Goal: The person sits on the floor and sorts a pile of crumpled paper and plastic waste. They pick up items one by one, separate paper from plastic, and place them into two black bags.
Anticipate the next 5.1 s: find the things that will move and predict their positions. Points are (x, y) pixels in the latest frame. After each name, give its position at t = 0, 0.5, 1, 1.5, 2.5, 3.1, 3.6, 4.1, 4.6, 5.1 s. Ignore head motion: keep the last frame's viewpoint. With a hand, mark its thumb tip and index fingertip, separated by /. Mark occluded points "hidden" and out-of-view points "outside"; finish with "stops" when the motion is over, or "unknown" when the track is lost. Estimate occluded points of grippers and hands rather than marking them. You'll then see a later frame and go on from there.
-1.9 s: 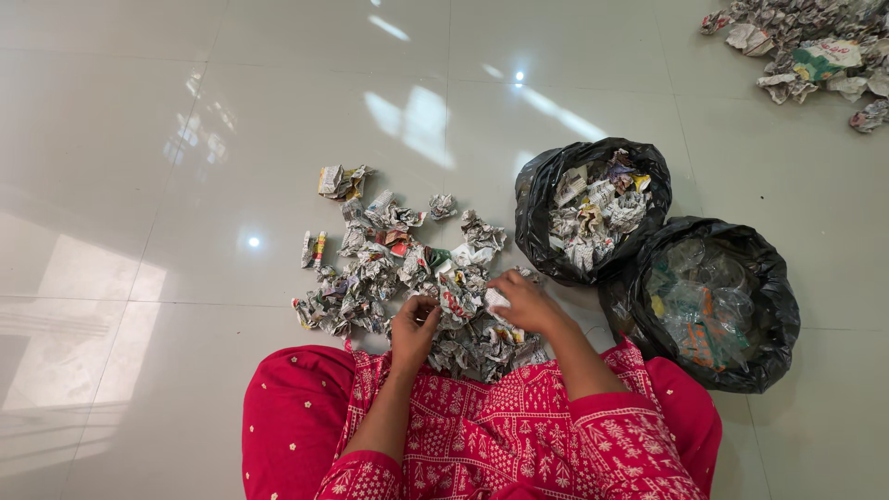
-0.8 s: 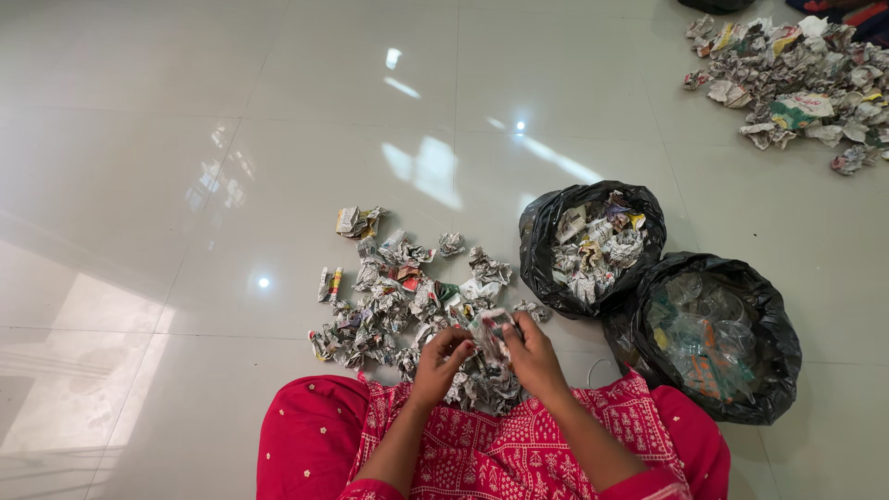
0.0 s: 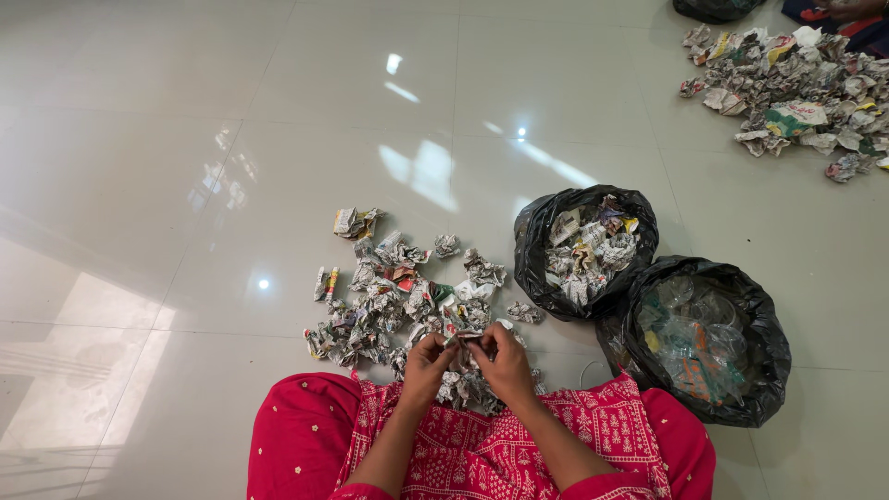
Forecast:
printed newspaper scrap: (467, 340) (459, 335) (461, 331) (472, 335) (468, 343) (467, 353) (460, 355) (474, 332) (492, 312) (512, 318)
left hand: (453, 348)/(452, 350) (450, 348)/(450, 345) (431, 339)/(432, 339) (434, 331)/(436, 333) (437, 340)/(437, 347) (445, 345)/(444, 351) (442, 345)/(442, 348) (436, 341)/(440, 346) (442, 348)/(444, 351) (447, 350)/(446, 354)
right hand: (470, 346)/(483, 343) (471, 344)/(472, 344) (489, 331)/(489, 323) (505, 319)/(499, 316) (490, 325)/(495, 327) (491, 331)/(477, 329) (465, 347)/(468, 335) (490, 322)/(491, 320) (506, 316)/(502, 297) (501, 316)/(508, 311)

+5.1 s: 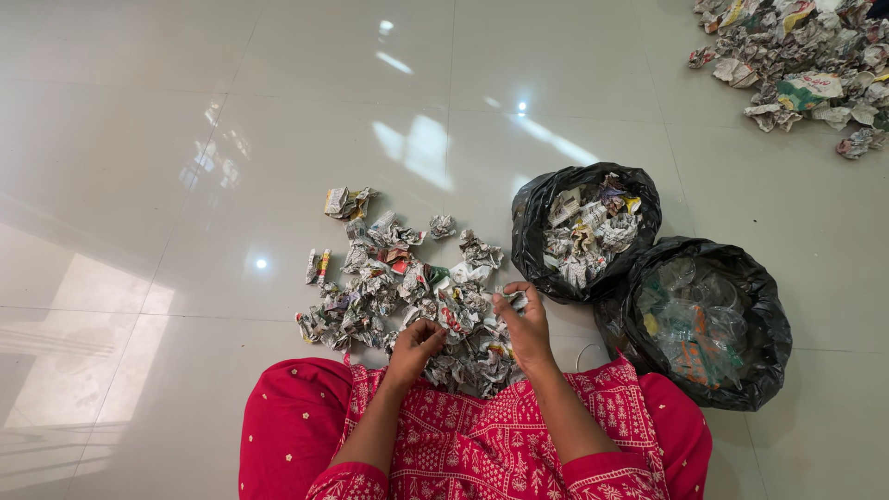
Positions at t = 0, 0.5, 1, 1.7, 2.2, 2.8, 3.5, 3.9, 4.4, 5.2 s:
printed newspaper scrap: (508, 301) (508, 300) (519, 316) hidden hidden (534, 294) (594, 254) (601, 228) hidden hidden
left hand: (442, 333)/(442, 336) (444, 335)/(442, 338) (445, 335)/(443, 338) (446, 334)/(444, 338) (445, 335)/(445, 338) (446, 336)/(445, 339) (446, 336)/(444, 339) (445, 335)/(445, 337) (444, 336)/(443, 338) (411, 323)/(411, 325)
right hand: (498, 299)/(505, 294) (502, 300)/(513, 295) (518, 290)/(518, 302) (538, 282)/(532, 315) (554, 276)/(540, 308) (574, 277)/(538, 276) (649, 262)/(613, 241) (678, 246)/(660, 228) (634, 251)/(620, 238) (497, 306)/(494, 298)

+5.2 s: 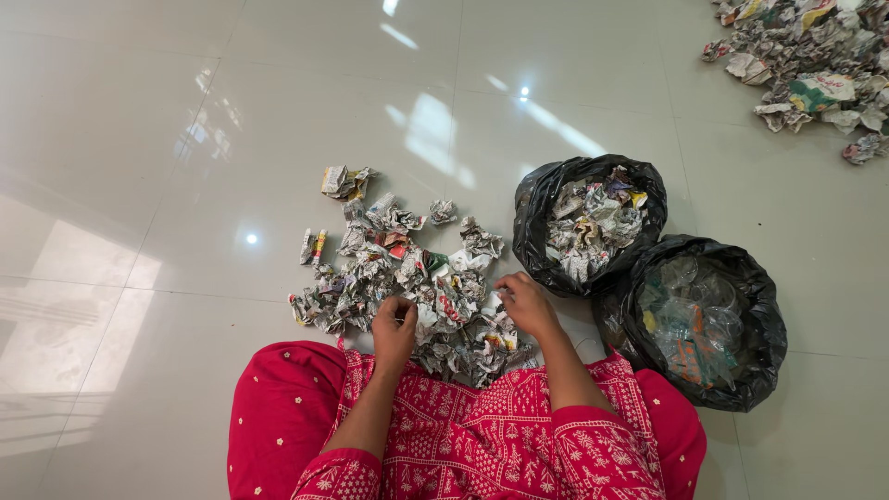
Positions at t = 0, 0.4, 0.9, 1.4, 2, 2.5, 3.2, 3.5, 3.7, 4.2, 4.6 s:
white tissue paper: hidden (488, 305) (492, 298) (488, 289) (438, 309) (440, 314) (427, 313) (430, 316) (434, 316) (442, 301) (442, 304)
left hand: (413, 308)/(412, 309) (415, 309)/(414, 312) (416, 311)/(414, 313) (436, 320)/(433, 319) (438, 323)/(436, 311) (437, 317)/(443, 312) (439, 318)/(444, 318) (440, 321)/(444, 321) (441, 323)/(444, 319) (420, 308)/(425, 301) (416, 307)/(421, 302)
right hand: (501, 294)/(498, 287) (486, 308)/(490, 305) (497, 294)/(495, 284) (499, 285)/(504, 276) (458, 313)/(457, 296) (449, 339)/(451, 312) (441, 329)/(444, 314) (444, 327)/(445, 315) (449, 321)/(449, 315) (476, 300)/(473, 299) (479, 297)/(477, 293)

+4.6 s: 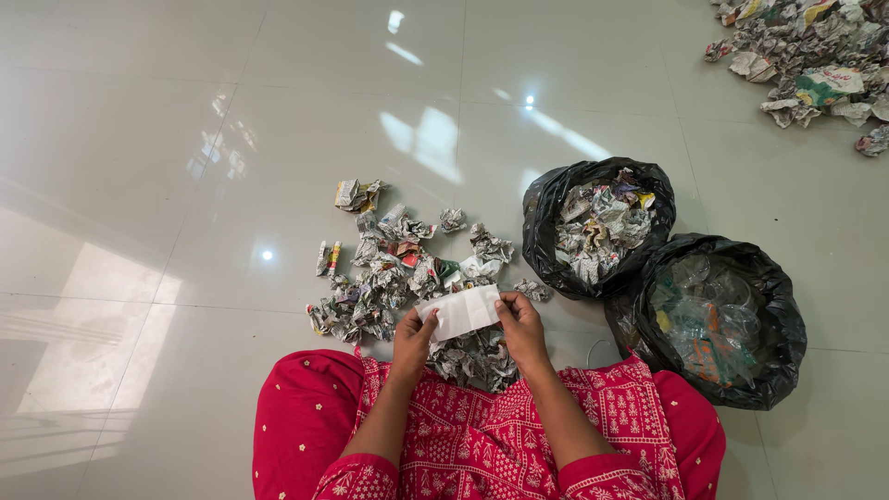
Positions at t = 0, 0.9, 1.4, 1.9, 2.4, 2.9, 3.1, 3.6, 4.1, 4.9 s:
white tissue paper: (460, 311) (446, 325) (452, 317) (461, 290) (466, 294) (466, 299) (477, 298) (476, 312) (466, 311) (457, 314)
left hand: (434, 314)/(439, 309) (458, 332)/(449, 328) (446, 319)/(446, 316) (431, 312)/(435, 304) (422, 307)/(428, 305) (408, 304)/(410, 301) (415, 317)/(413, 302) (399, 302)/(404, 297) (389, 297)/(399, 302) (397, 297)/(406, 300)
right hand: (496, 303)/(495, 298) (461, 330)/(460, 326) (479, 316)/(481, 316) (500, 302)/(506, 290) (516, 296)/(523, 280) (527, 289)/(528, 284) (545, 284)/(540, 279) (553, 280)/(549, 274) (537, 285)/(531, 283) (505, 299)/(522, 300)

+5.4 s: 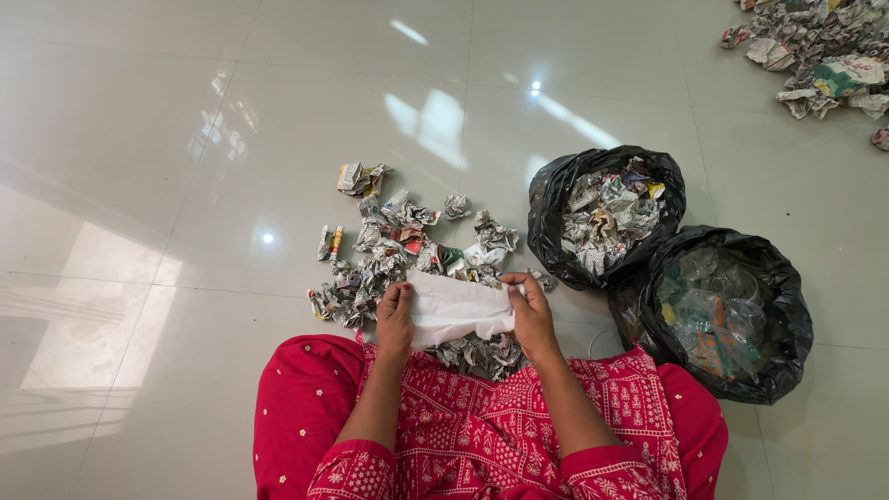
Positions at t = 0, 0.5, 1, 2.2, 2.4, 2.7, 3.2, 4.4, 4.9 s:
white tissue paper: (458, 308) (452, 312) (479, 301) (505, 285) (513, 286) (523, 289) (524, 305) (574, 300) (579, 273)
left hand: (406, 286)/(416, 289) (414, 289)/(422, 292) (419, 289)/(432, 288) (414, 288)/(433, 290) (409, 288)/(433, 290) (406, 287)/(434, 290) (411, 289)/(435, 292) (421, 292)/(439, 294) (431, 295)/(442, 293)
right hand: (506, 287)/(502, 280) (487, 304)/(496, 300) (512, 292)/(510, 291) (520, 287)/(518, 276) (521, 284)/(523, 274) (516, 283)/(520, 270) (528, 283)/(525, 286) (626, 265)/(595, 291) (636, 269)/(601, 257)

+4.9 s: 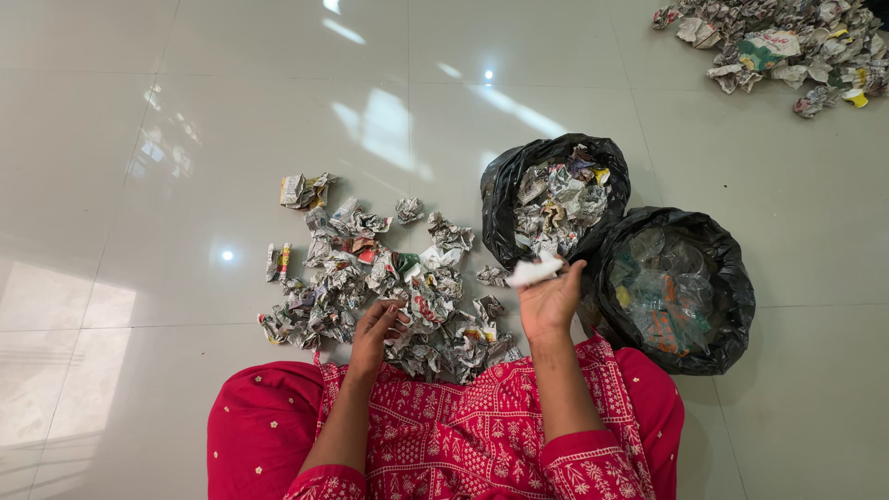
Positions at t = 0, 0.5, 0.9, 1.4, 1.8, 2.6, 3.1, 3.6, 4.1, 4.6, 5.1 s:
white tissue paper: (535, 271) (550, 234) (566, 205) (525, 224) (530, 229) (522, 223) stops
left hand: (392, 308)/(404, 305) (395, 309)/(406, 304) (396, 310)/(407, 305) (395, 311)/(406, 305) (395, 311)/(406, 305) (402, 311)/(408, 301) (534, 220)/(536, 201) (509, 194)/(525, 149) (471, 225)/(459, 188) (306, 317)/(271, 309) (352, 308)/(304, 308)
right hand: (587, 262)/(555, 253) (595, 237)/(576, 227) (634, 216)/(604, 200) (518, 238)/(522, 228) (493, 255)/(505, 234) (526, 227)/(529, 207) (522, 237)/(548, 194) (519, 249)/(516, 215) (538, 215)/(548, 190) (475, 269)/(477, 247) (462, 380)/(468, 302)

